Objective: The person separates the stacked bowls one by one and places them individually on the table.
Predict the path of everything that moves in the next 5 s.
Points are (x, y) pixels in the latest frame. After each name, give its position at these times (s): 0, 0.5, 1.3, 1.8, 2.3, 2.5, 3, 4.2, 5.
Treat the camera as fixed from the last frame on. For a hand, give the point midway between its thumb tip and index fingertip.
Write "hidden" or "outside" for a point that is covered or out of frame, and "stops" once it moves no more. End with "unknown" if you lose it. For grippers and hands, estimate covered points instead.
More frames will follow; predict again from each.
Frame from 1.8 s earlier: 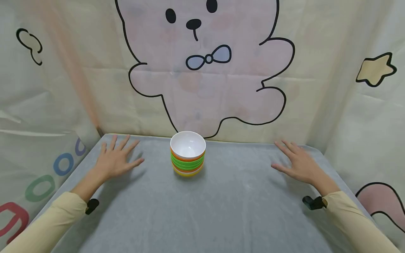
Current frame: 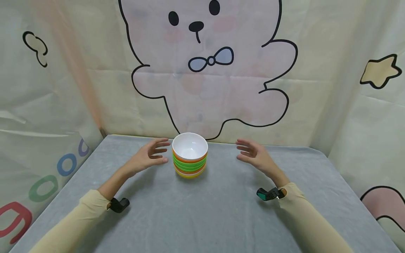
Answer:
white bowl: (190, 146) (190, 146) (190, 146) (190, 146) (190, 146) (190, 146) (193, 143) (222, 133) (233, 140)
left hand: (170, 150) (176, 151) (183, 150) (186, 149) stops
right hand: (241, 149) (228, 149) (210, 147) (202, 145) (195, 146) (193, 146) (196, 142) (227, 134) (237, 141)

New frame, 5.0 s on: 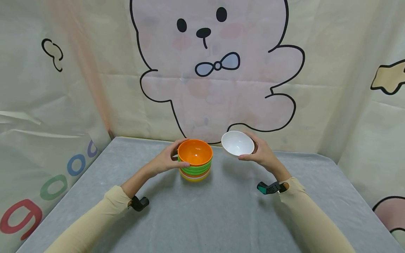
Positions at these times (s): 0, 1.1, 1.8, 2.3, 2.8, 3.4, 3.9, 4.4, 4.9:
white bowl: (238, 144) (235, 148) stops
right hand: (242, 145) (238, 149) (236, 150) (236, 152) (236, 152) (245, 149) (253, 148) stops

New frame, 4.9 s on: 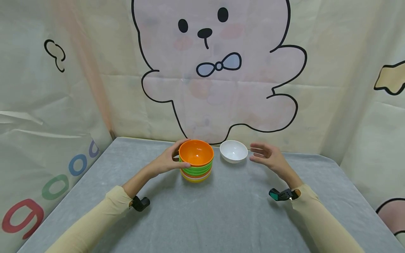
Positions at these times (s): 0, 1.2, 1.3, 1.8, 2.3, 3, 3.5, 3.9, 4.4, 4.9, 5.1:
right hand: (255, 152) (237, 152) (235, 152) (224, 152) (217, 152) (208, 151) (203, 153) (202, 153) (202, 153) (203, 151) (205, 149)

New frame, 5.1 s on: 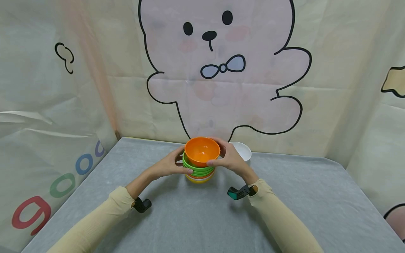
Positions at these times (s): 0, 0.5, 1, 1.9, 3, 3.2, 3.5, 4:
orange bowl: (202, 152) (208, 146) (219, 141) (239, 145) (258, 152) (261, 153) (264, 152) (269, 152)
right hand: (208, 150) (214, 145) (225, 141) (246, 145) (266, 154) (269, 153) (271, 153) (276, 152)

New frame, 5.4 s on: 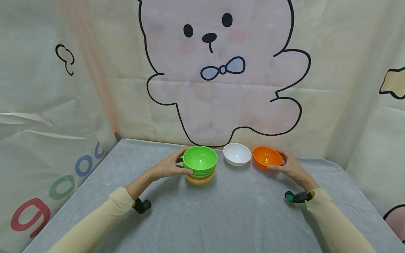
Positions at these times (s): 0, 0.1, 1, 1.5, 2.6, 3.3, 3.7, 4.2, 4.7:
right hand: (273, 158) (274, 159) (285, 150) (274, 153) (235, 154) (220, 157) (214, 157) (209, 158) (206, 158)

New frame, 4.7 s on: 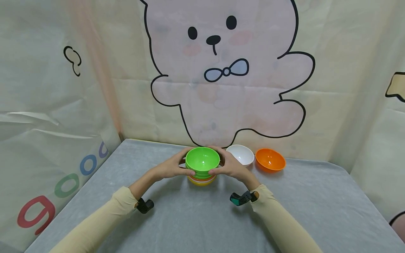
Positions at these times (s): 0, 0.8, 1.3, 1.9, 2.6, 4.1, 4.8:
green bowl: (203, 160) (204, 159) (207, 153) (216, 149) (228, 151) (261, 157) (279, 158)
right hand: (208, 159) (209, 159) (214, 152) (223, 150) (235, 151) (269, 159) (287, 160)

